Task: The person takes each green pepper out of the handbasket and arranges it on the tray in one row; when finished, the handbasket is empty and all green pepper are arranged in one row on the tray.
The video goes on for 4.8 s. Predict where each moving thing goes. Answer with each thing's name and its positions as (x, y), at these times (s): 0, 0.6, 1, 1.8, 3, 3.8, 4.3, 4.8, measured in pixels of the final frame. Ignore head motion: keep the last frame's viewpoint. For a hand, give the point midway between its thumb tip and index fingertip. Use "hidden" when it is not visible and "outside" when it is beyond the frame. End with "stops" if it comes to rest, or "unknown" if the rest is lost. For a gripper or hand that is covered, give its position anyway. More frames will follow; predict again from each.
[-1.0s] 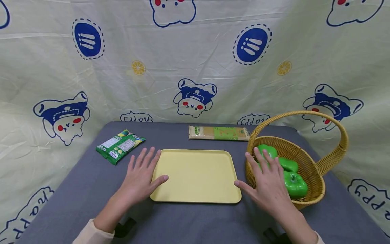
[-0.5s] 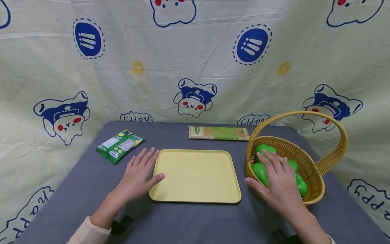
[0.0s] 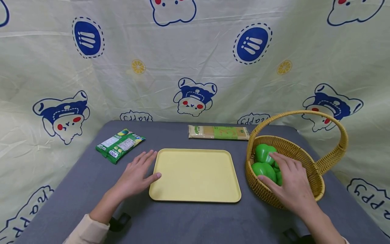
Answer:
green bell pepper: (282, 180) (282, 180) (282, 180) (282, 180) (289, 183) (289, 182) (291, 179) (284, 175)
left hand: (166, 163) (163, 166) (162, 167) (162, 171) (163, 178) stops
right hand: (269, 165) (283, 167) (288, 171) (294, 179) (293, 179) (295, 177) (296, 173) (290, 169)

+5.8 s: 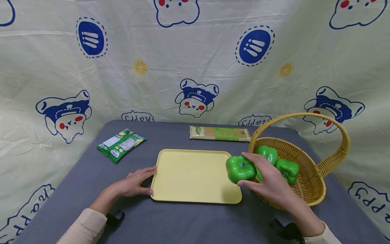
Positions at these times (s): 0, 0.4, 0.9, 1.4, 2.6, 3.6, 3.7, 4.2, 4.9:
green bell pepper: (241, 169) (223, 171) (203, 175) (190, 174) (175, 172) (165, 176) (164, 176) (162, 176) (161, 177)
right hand: (246, 167) (227, 168) (209, 172) (195, 172) (179, 169) (173, 173) (173, 173) (171, 173) (185, 166)

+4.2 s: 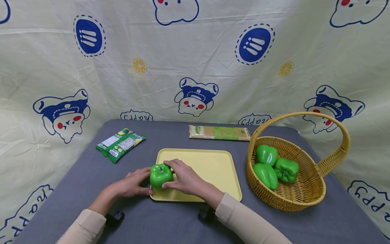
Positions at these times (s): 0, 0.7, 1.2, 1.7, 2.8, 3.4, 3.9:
right hand: (170, 173) (184, 166) (205, 161) (226, 162) (266, 162) (282, 160) (288, 162)

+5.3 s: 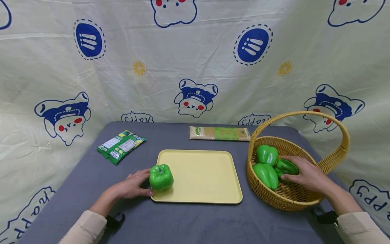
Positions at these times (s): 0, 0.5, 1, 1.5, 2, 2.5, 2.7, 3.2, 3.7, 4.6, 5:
green bell pepper: (287, 169) (286, 170) (286, 171) (287, 171) (289, 167) (289, 161) (287, 161) (281, 159) (269, 158) (237, 163) (224, 167)
right hand: (285, 166) (286, 167) (287, 168) (290, 167) (293, 163) (295, 159) (295, 158) (288, 156) (276, 156) (245, 161) (231, 164)

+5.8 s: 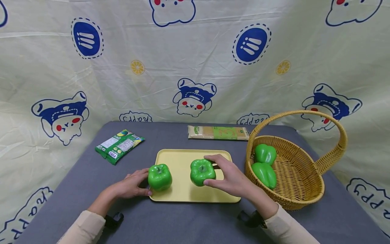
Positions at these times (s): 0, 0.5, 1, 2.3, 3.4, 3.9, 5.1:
green bell pepper: (203, 172) (193, 177) (188, 176) (183, 177) stops
right hand: (210, 169) (201, 172) (196, 172) (192, 172) (211, 165) (226, 161) (263, 158)

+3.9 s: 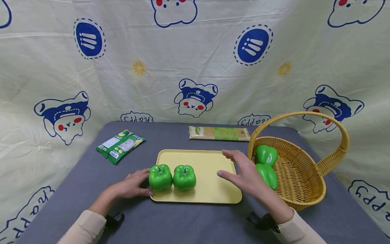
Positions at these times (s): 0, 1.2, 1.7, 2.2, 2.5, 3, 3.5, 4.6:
green bell pepper: (268, 175) (268, 175) (268, 175) (268, 175) (264, 176) (268, 176) (275, 179) (274, 177)
right hand: (227, 162) (264, 159) (269, 162) (268, 164) (268, 166) (272, 170) (281, 172) (272, 171)

